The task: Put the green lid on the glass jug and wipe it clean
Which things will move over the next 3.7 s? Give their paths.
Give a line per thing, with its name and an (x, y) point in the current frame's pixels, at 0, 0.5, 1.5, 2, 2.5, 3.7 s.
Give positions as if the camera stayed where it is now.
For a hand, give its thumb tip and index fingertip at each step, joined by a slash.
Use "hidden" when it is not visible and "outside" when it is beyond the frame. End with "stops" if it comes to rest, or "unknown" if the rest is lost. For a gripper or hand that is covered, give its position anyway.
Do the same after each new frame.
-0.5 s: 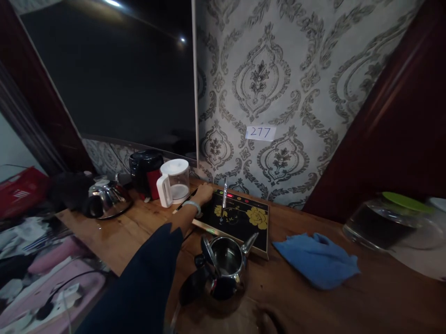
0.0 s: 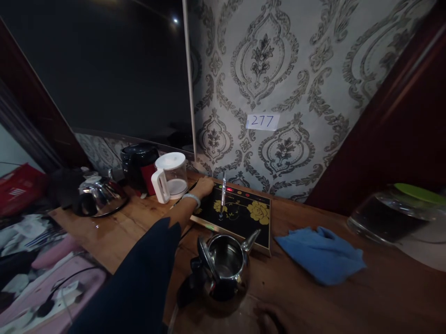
left hand: (217, 187)/(215, 184) (218, 185)/(216, 181) (192, 300)/(186, 266) (194, 296)/(176, 273) (198, 287)/(182, 267) (199, 295)/(184, 276)

